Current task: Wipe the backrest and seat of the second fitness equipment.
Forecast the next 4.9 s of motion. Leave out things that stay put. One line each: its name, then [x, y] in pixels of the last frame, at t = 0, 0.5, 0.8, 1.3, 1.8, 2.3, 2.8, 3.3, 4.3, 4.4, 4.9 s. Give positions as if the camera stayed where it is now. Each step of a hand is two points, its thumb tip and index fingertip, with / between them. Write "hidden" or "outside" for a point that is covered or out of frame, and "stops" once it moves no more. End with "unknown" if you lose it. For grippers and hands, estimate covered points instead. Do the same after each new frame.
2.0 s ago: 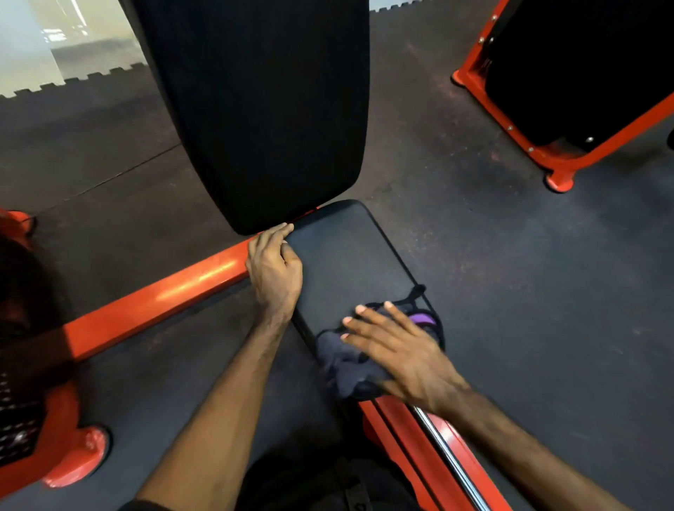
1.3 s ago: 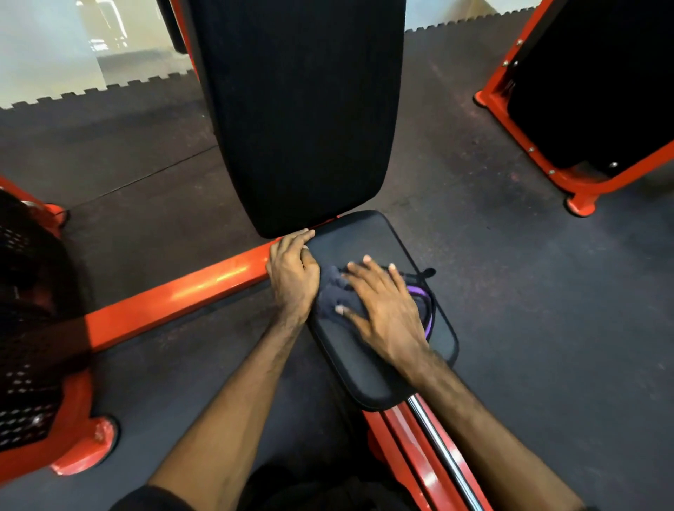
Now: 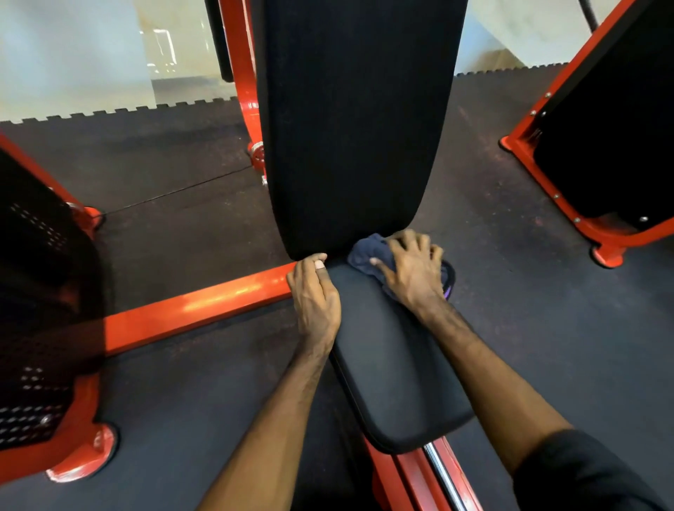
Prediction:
dark blue cloth with purple trim: [392, 263] [329, 279] [384, 261] [388, 263] [438, 296] [423, 278] [485, 378] [449, 468] [376, 346] [367, 330] [350, 276]
left hand: [315, 268]/[324, 262] [279, 287]/[288, 280] [295, 293]/[303, 280] [319, 300]/[311, 278] [347, 293]/[336, 269] [345, 293]/[334, 267] [342, 293]/[334, 268] [342, 292]/[337, 267] [304, 275]/[315, 261] [290, 278]/[302, 265] [302, 287]/[292, 262]
right hand: [374, 262]/[388, 248] [301, 291]/[318, 268] [352, 264]/[375, 252] [375, 262]/[384, 248] [436, 295]/[438, 277] [419, 267]/[429, 254] [474, 378]/[488, 373] [438, 473]/[464, 448] [325, 359]/[321, 344] [317, 339]/[314, 322] [311, 279]/[328, 270]

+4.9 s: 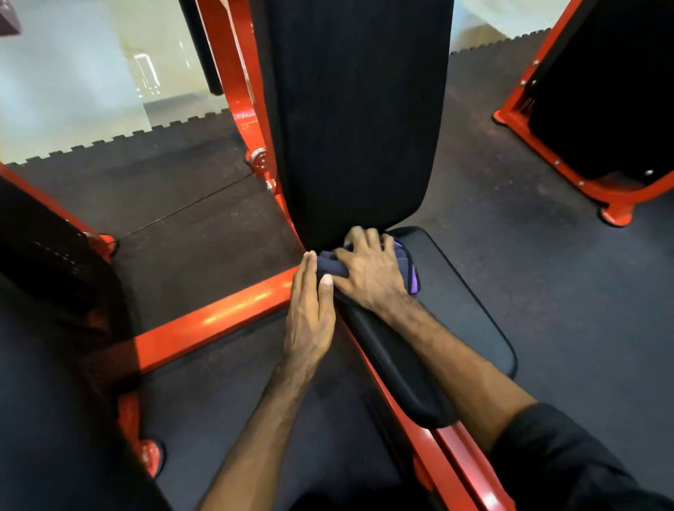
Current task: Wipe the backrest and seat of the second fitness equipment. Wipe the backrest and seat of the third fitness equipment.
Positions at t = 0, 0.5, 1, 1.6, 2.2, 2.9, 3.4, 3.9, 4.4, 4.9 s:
dark blue cloth with purple trim: [369, 263] [412, 248] [411, 268] [424, 305] [519, 404] hidden hidden hidden hidden hidden
left hand: [326, 278]/[311, 256] [347, 280]/[333, 258] [342, 282]/[333, 261] [349, 294]/[338, 267] [474, 413]/[453, 362] unknown
right hand: [332, 271]/[346, 260] [399, 236]/[410, 231] [392, 275]/[395, 259] [405, 317]/[402, 296] [536, 397]/[511, 366] unknown

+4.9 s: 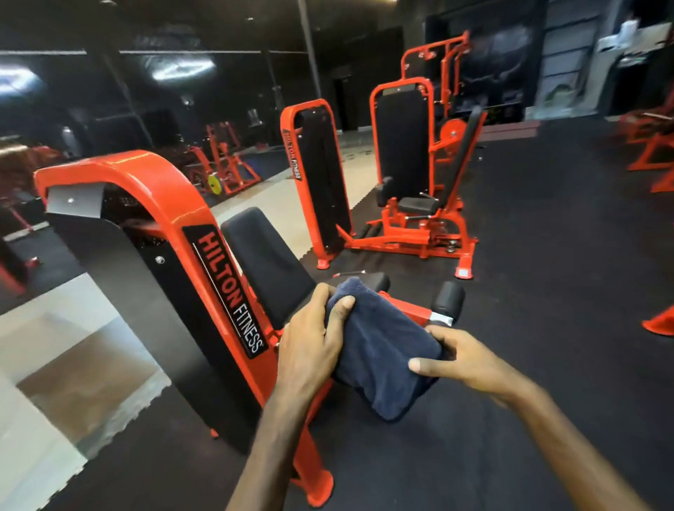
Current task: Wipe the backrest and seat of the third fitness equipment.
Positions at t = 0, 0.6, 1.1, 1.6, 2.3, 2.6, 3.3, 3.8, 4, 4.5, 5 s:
dark blue cloth with purple trim: [379, 348] [338, 239] [295, 217] [261, 222] [256, 219] [254, 219] [251, 230] [241, 226] [250, 218] [240, 225] [238, 227]
left hand: [345, 293]/[334, 307] [320, 217]/[314, 226] [279, 212]/[276, 211] [248, 212]/[246, 213] [242, 216]/[243, 211] [242, 215]/[243, 211] [241, 214]/[243, 211] [237, 215]/[241, 212] [237, 215]/[240, 213] [233, 217]/[237, 215] [227, 221]/[232, 217]
right hand: [408, 353]/[412, 341] [354, 234]/[356, 229] [308, 210]/[312, 208] [264, 213]/[264, 208] [250, 210]/[260, 206] [247, 215]/[256, 212] [245, 224]/[254, 219] [235, 219]/[242, 214] [245, 212]/[253, 209] [234, 223]/[238, 213] [232, 226]/[234, 217]

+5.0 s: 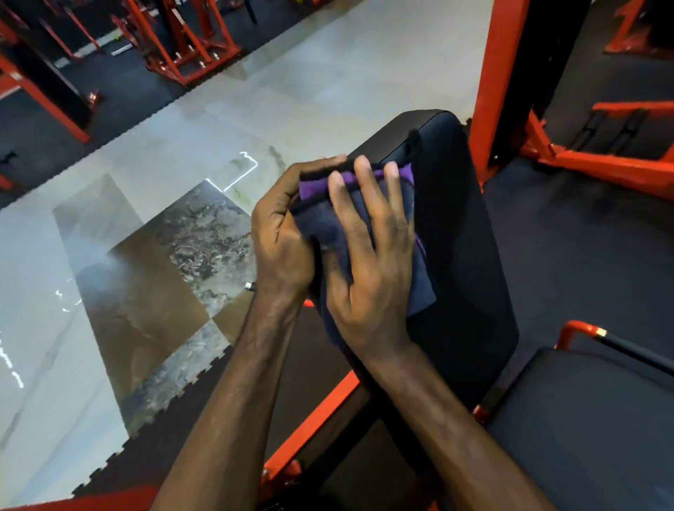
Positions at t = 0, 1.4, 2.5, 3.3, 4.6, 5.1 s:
dark blue cloth with purple trim: [364, 248] [431, 316] [402, 355] [450, 266] [471, 289] [481, 294]
left hand: [314, 194]/[335, 173] [307, 227]/[320, 195] [306, 221]/[317, 191] [314, 234]/[318, 201] [333, 247]/[315, 205] [349, 253]/[338, 208]
right hand: [337, 237]/[350, 187] [401, 302]/[412, 261] [373, 354]/[380, 307] [426, 252]/[452, 203] [458, 259]/[487, 222] [470, 272]/[498, 236]

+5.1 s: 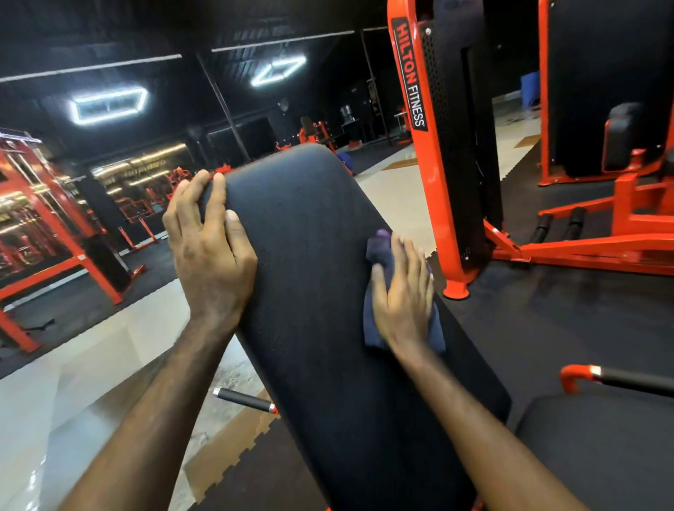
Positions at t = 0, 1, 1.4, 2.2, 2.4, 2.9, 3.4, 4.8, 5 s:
dark blue cloth with purple trim: [400, 297] [412, 297] [379, 380] [302, 380] [355, 468] [361, 436] [402, 377] [437, 373] [458, 334]
left hand: [224, 213]/[211, 176] [220, 208]/[212, 176] [220, 208]/[211, 177] [220, 208]/[213, 176] [221, 209]/[212, 176] [223, 209]/[216, 177] [225, 211]/[210, 176] [322, 299]/[327, 276] [322, 296]/[325, 277]
right hand: [378, 271]/[398, 240] [403, 272]/[424, 249] [347, 357]/[370, 318] [273, 395]/[259, 344] [343, 483]/[306, 445] [344, 441]/[332, 385] [380, 358]/[396, 319] [430, 352]/[445, 326] [463, 313]/[477, 296]

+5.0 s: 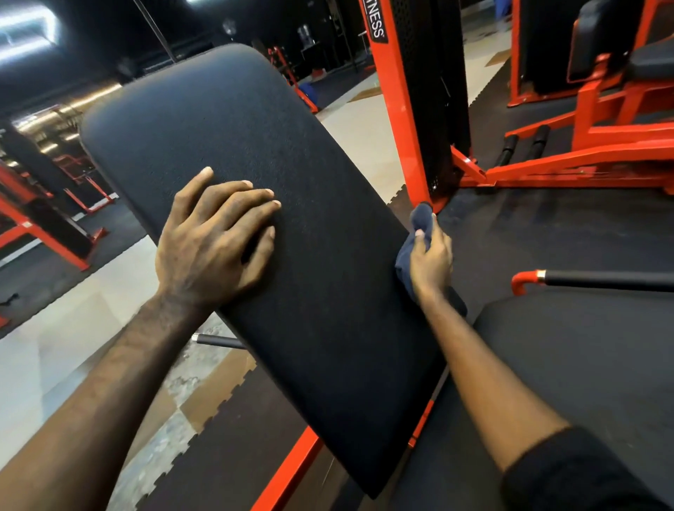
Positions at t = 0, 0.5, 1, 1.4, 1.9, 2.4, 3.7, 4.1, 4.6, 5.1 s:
dark blue cloth with purple trim: [416, 253] [427, 276] [423, 282] [363, 348] [346, 373] [330, 373] [400, 343] [425, 328] [433, 326] [427, 341]
left hand: [264, 220]/[266, 200] [265, 221]/[266, 200] [263, 221]/[264, 201] [262, 222]/[262, 200] [259, 221]/[257, 194] [260, 223]/[254, 182] [292, 277]/[291, 238] [292, 277]/[290, 238] stops
right hand: [420, 232]/[435, 215] [429, 261]/[445, 245] [423, 268]/[441, 252] [359, 328]/[379, 299] [345, 352]/[367, 321] [316, 349]/[337, 315] [410, 323]/[431, 306] [431, 315]/[454, 306] [440, 310]/[463, 308] [433, 325]/[457, 322]

